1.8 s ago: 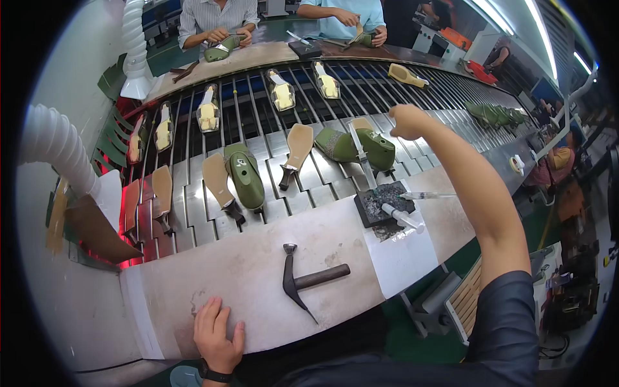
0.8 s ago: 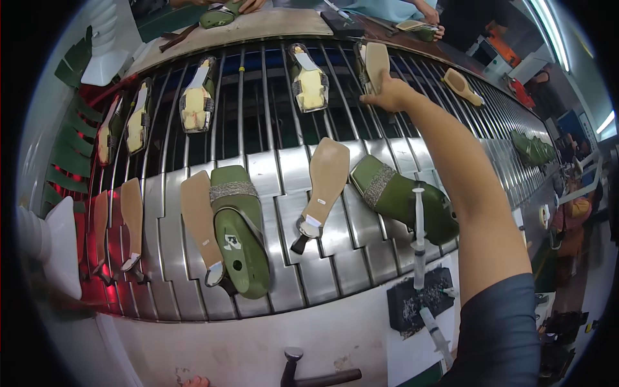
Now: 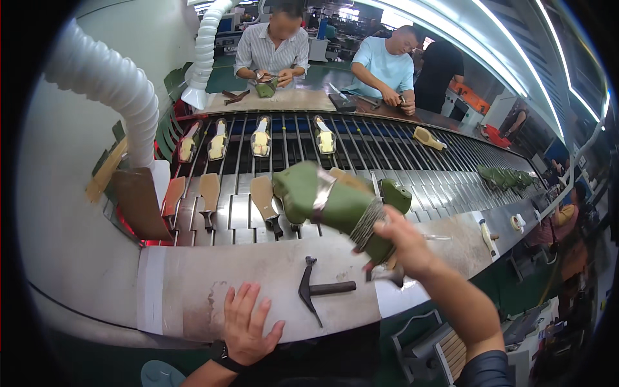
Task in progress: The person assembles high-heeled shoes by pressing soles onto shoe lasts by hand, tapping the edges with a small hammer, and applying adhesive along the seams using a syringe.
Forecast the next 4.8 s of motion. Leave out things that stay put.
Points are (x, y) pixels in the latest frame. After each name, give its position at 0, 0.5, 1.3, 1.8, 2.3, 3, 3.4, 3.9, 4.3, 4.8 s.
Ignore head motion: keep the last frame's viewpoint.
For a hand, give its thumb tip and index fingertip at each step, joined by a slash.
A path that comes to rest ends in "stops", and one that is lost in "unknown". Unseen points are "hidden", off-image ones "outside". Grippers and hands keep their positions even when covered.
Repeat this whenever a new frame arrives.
green shoe last with silver glitter-strap upper: (331, 201) (227, 325) (245, 312) (247, 297) (231, 260) (243, 282) (229, 303) (232, 292) (242, 297) (233, 313)
tan sole with heel: (353, 184) (262, 323) (273, 267) (271, 257) (272, 220) (286, 250) (303, 298) (329, 328) (262, 335) (240, 339)
left hand: (276, 320)/(267, 298) (235, 331)/(232, 322) (263, 335)/(255, 321) (264, 328)/(260, 309) (274, 302)/(269, 284) (286, 324)/(287, 307) (262, 333)/(258, 315) (208, 275)/(215, 250) (232, 307)/(233, 278) (233, 361)/(228, 302)
right hand: (375, 223)/(363, 210) (269, 353)/(255, 326) (287, 255)/(288, 243) (274, 251)/(282, 268) (278, 216)/(272, 205) (300, 247)/(303, 247) (327, 323)/(327, 318) (325, 337)/(316, 335) (268, 346)/(253, 343) (258, 349)/(247, 352)

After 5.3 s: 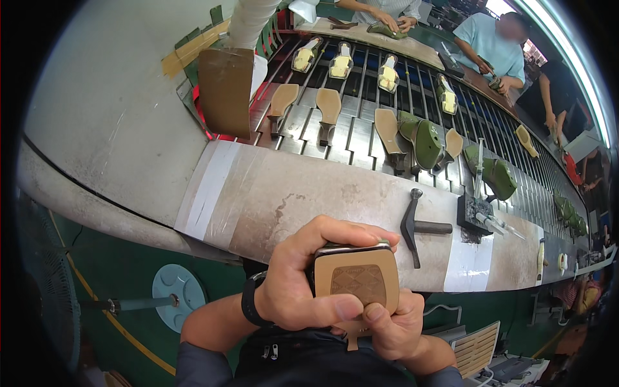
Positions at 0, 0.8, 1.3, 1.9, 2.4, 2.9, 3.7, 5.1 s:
green shoe last with silver glitter-strap upper: (348, 251) (322, 256) (346, 247) (336, 245) (333, 241) (278, 269) (266, 251) (295, 251)
tan sole with heel: (357, 286) (363, 282) (364, 287) (383, 241) (354, 278) (313, 307) (237, 271) (297, 270)
left hand: (355, 302)/(367, 234) (349, 284)/(376, 227) (324, 222)/(380, 231) (349, 185)/(382, 169) (323, 260)/(357, 211) (286, 277)/(275, 267) (219, 230)/(217, 213) (270, 179)/(300, 203)
right hand: (366, 303)/(341, 303) (375, 298)/(343, 291) (376, 297)/(344, 294) (403, 238)/(368, 241) (377, 282)/(342, 292) (305, 320)/(308, 324) (272, 300)/(284, 289) (336, 275)/(350, 240)

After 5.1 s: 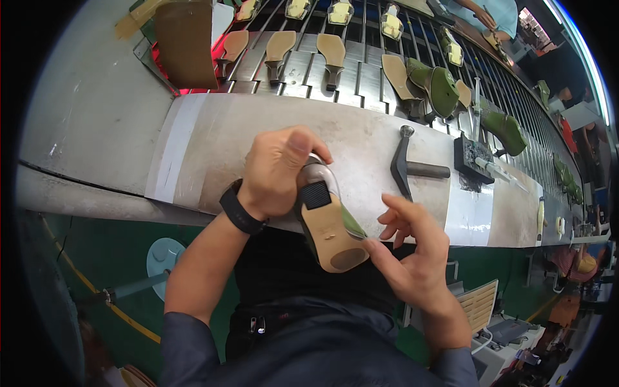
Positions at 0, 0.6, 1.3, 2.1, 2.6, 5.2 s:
green shoe last with silver glitter-strap upper: (327, 213) (307, 203) (303, 195) (312, 191) (313, 190) (265, 159)
tan sole with heel: (332, 235) (321, 234) (317, 227) (334, 196) (334, 195) (264, 197)
left hand: (294, 127)/(322, 155) (258, 139)/(333, 155) (272, 126)/(329, 149) (339, 101)/(342, 115) (339, 102)/(339, 115) (254, 192)/(241, 179)
right hand: (371, 236)/(386, 194) (326, 196)/(327, 177) (317, 181)/(317, 162) (316, 147)/(340, 164) (318, 157)/(340, 164) (281, 185)/(281, 173)

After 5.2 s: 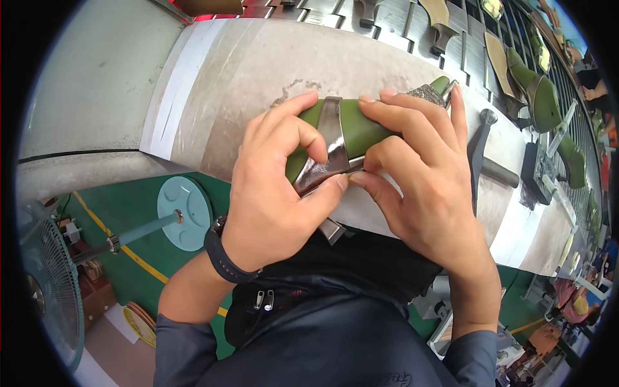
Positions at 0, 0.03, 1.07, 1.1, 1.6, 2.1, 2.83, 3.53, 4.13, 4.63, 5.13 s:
green shoe last with silver glitter-strap upper: (356, 131) (355, 132) (367, 135) (366, 134) (378, 134) (385, 127) (383, 123) (348, 125) (351, 126) (340, 123) (353, 118)
tan sole with heel: (346, 189) (346, 190) (396, 159) (394, 157) (406, 147) (417, 112) (422, 93) (371, 150) (362, 155) (341, 161) (364, 141)
small dark cobbler's hammer: (486, 164) (486, 164) (486, 164) (484, 165) (497, 208) (486, 179) (500, 117) (424, 226) (357, 248) (340, 251) (480, 120)
left hand: (328, 175)/(314, 156) (329, 174)/(315, 156) (349, 171)/(351, 93) (351, 172)/(352, 92) (389, 165)/(423, 75) (384, 163)/(430, 75) (379, 169)/(406, 63) (361, 152)/(375, 53) (350, 145)/(353, 98) (345, 134)/(350, 91) (367, 149)/(365, 75)
right hand: (372, 173)/(385, 164) (372, 174)/(385, 165) (463, 148)/(487, 106) (475, 156)/(492, 119) (473, 179)/(472, 154) (456, 155)/(450, 128) (461, 109)/(451, 94) (381, 204)/(407, 167) (317, 231)/(326, 193) (301, 228)/(306, 192) (434, 78)/(428, 69)

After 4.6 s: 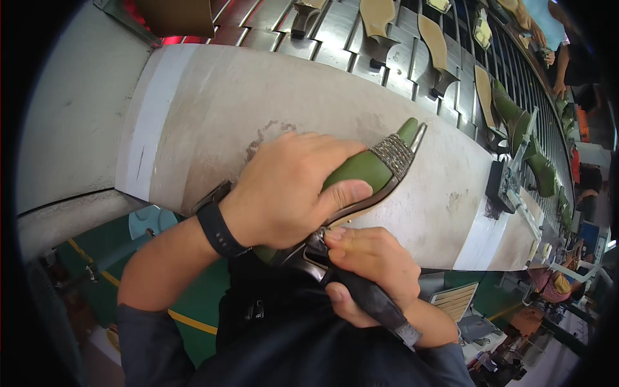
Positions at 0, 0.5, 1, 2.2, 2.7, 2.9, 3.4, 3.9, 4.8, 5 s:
green shoe last with silver glitter-strap upper: (353, 179) (362, 171) (413, 198) (263, 170) (258, 170) (257, 167) (254, 163) (248, 165) (243, 167) (247, 160)
tan sole with heel: (356, 214) (370, 191) (437, 185) (310, 192) (301, 190) (298, 183) (293, 172) (288, 166) (279, 172) (283, 161)
small dark cobbler's hammer: (366, 292) (470, 190) (449, 185) (378, 271) (367, 256) (364, 258) (357, 277) (369, 238) (344, 305) (344, 268)
left hand: (361, 191)/(361, 145) (373, 198)/(373, 127) (435, 209)/(516, 79) (326, 245)/(286, 208) (321, 257)/(284, 216) (319, 254)/(284, 216) (305, 250)/(280, 220) (300, 251)/(277, 213) (289, 250)/(266, 207) (294, 248)/(270, 206)
right hand: (325, 275)/(333, 249) (445, 151)/(438, 137) (436, 149)/(419, 142) (354, 259)/(345, 241) (358, 242)/(341, 222) (356, 249)/(340, 229) (325, 285)/(325, 249) (326, 247)/(320, 211) (316, 314)/(322, 277) (305, 274)/(312, 234)

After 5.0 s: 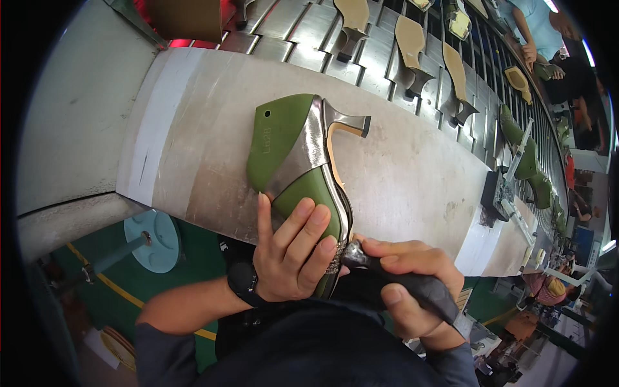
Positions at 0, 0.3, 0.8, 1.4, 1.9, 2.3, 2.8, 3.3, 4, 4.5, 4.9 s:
green shoe last with silver glitter-strap upper: (300, 182) (296, 182) (297, 184) (289, 183) (251, 159) (303, 194) (307, 14) (313, 11) stops
tan sole with heel: (340, 186) (338, 184) (336, 172) (333, 194) (277, 179) (292, 242) (293, 33) hidden hidden hidden hidden
small dark cobbler's hammer: (408, 283) (431, 227) (411, 156) (395, 128) (389, 183) (409, 196) stops
tan sole with heel: (457, 75) (457, 75) (457, 75) (457, 75) (457, 75) (457, 75) (457, 75) (457, 59) (448, 12) (443, 108) (350, 166)
green shoe last with silver glitter-strap upper: (458, 22) (458, 22) (458, 22) (458, 22) (458, 22) (458, 22) (458, 22) (458, 22) (467, 31) (346, 71) (168, 152)
left hand: (345, 267)/(334, 231) (335, 258)/(334, 239) (346, 272)/(336, 246) (338, 267)/(323, 235) (265, 261)/(211, 176) (123, 221)/(220, 129) (276, 200)/(271, 173) (270, 201)/(266, 181) (255, 202)/(254, 188) (289, 179)/(292, 149) (216, 176)/(188, 126)
right hand: (371, 292)/(383, 257) (399, 231)/(391, 209) (370, 164)/(359, 151) (353, 128)/(348, 138) (405, 191)/(397, 154) (421, 178)/(343, 176) (322, 4)/(329, 8) (464, 74)/(466, 76) (443, 23)/(468, 19) (415, 98)/(361, 101) (345, 141)/(319, 146)

